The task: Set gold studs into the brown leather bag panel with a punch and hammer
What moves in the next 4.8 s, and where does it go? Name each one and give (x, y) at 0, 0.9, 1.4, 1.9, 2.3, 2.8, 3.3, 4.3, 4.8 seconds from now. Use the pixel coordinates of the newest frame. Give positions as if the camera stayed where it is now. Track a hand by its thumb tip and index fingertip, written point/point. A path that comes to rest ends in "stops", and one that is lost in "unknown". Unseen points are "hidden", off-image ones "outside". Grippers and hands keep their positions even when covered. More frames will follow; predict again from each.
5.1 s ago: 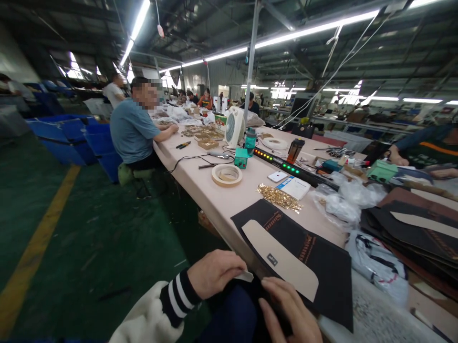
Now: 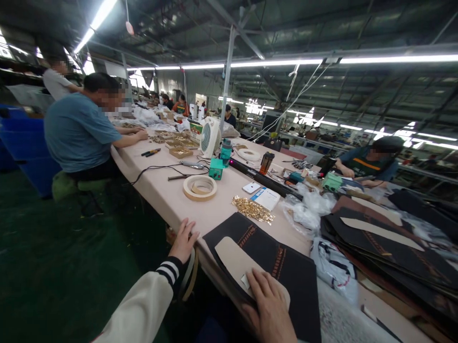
brown leather panel with gold dragonfly and black backing: (263, 269) (286, 274) (276, 300) (262, 309) (260, 313) (262, 316) (262, 316) (260, 303) (259, 301)
left hand: (196, 232)/(195, 224) (209, 241)/(199, 215) unknown
right hand: (250, 309)/(246, 275) (305, 257)/(303, 273) (300, 267)/(306, 285) (288, 273)/(284, 268) (279, 283)/(276, 283) (278, 277)/(275, 283) (279, 278)/(275, 283) (288, 287)/(281, 270) (265, 299)/(274, 270)

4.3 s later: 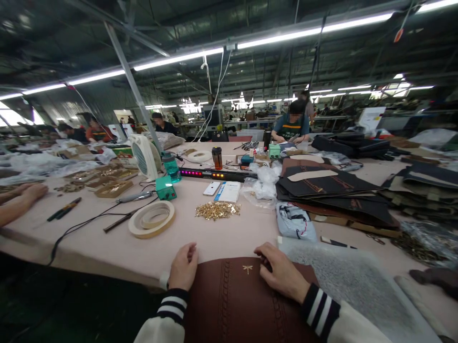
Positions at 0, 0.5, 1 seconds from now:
right hand: (264, 268)/(254, 257) (250, 294)/(250, 259) (250, 291)/(253, 270)

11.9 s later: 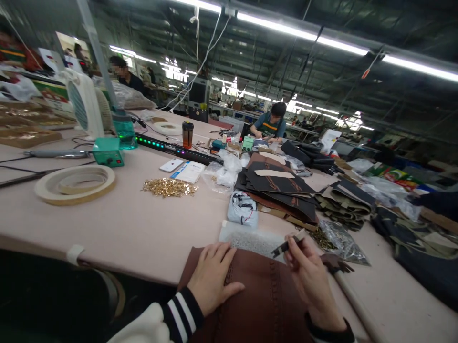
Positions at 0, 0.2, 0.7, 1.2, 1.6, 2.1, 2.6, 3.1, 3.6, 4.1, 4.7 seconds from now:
flat metal punch: (288, 245) (285, 263) (294, 270) (296, 272) (294, 273) (289, 273) (287, 270) (285, 272) (282, 275) (280, 273) (272, 264)
left hand: (240, 287)/(238, 251) (249, 295)/(238, 253) (257, 273)/(254, 258) (265, 260)/(264, 255) (265, 261)/(266, 255) (266, 262)/(265, 255) (265, 261)/(264, 255) (263, 255)/(260, 254) (263, 258)/(261, 257) (258, 261)/(260, 261) (258, 277)/(266, 273)
right hand: (290, 239)/(288, 235) (289, 261)/(287, 258) (301, 267)/(296, 268) (306, 270)/(296, 268) (302, 270)/(294, 269) (296, 270)/(291, 269) (294, 269)/(288, 266) (291, 270)/(286, 270) (280, 273)/(278, 275) (272, 272)/(271, 277) (265, 266)/(264, 272)

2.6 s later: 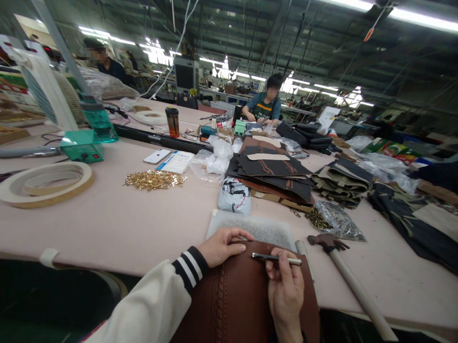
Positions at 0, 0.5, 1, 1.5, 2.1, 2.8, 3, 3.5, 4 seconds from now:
flat metal punch: (276, 258) (274, 260) (270, 264) (268, 263) (261, 253) (256, 256) stops
claw hammer: (344, 271) (344, 271) (344, 271) (344, 271) (344, 271) (344, 271) (350, 263) (442, 274) hidden
left hand: (252, 250)/(253, 243) (251, 244)/(250, 243) (251, 248)/(250, 246) (247, 250)/(250, 250) (247, 267)/(255, 262) (251, 263)/(257, 264) stops
right hand: (284, 256)/(279, 253) (280, 257)/(276, 257) (269, 262)/(267, 263) (260, 261)/(259, 267) (253, 256)/(252, 262) (324, 245)/(325, 242) (339, 263)/(340, 263) (339, 268)/(331, 255) (365, 275)/(361, 240)

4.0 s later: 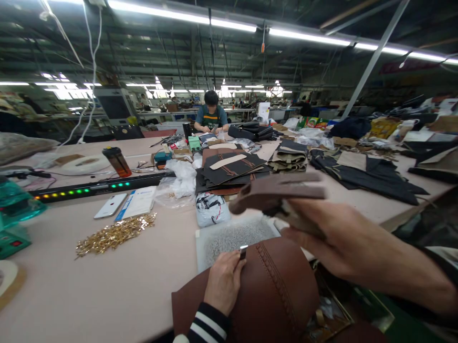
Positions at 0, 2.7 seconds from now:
right hand: (287, 228)/(281, 207) (145, 231)/(143, 233)

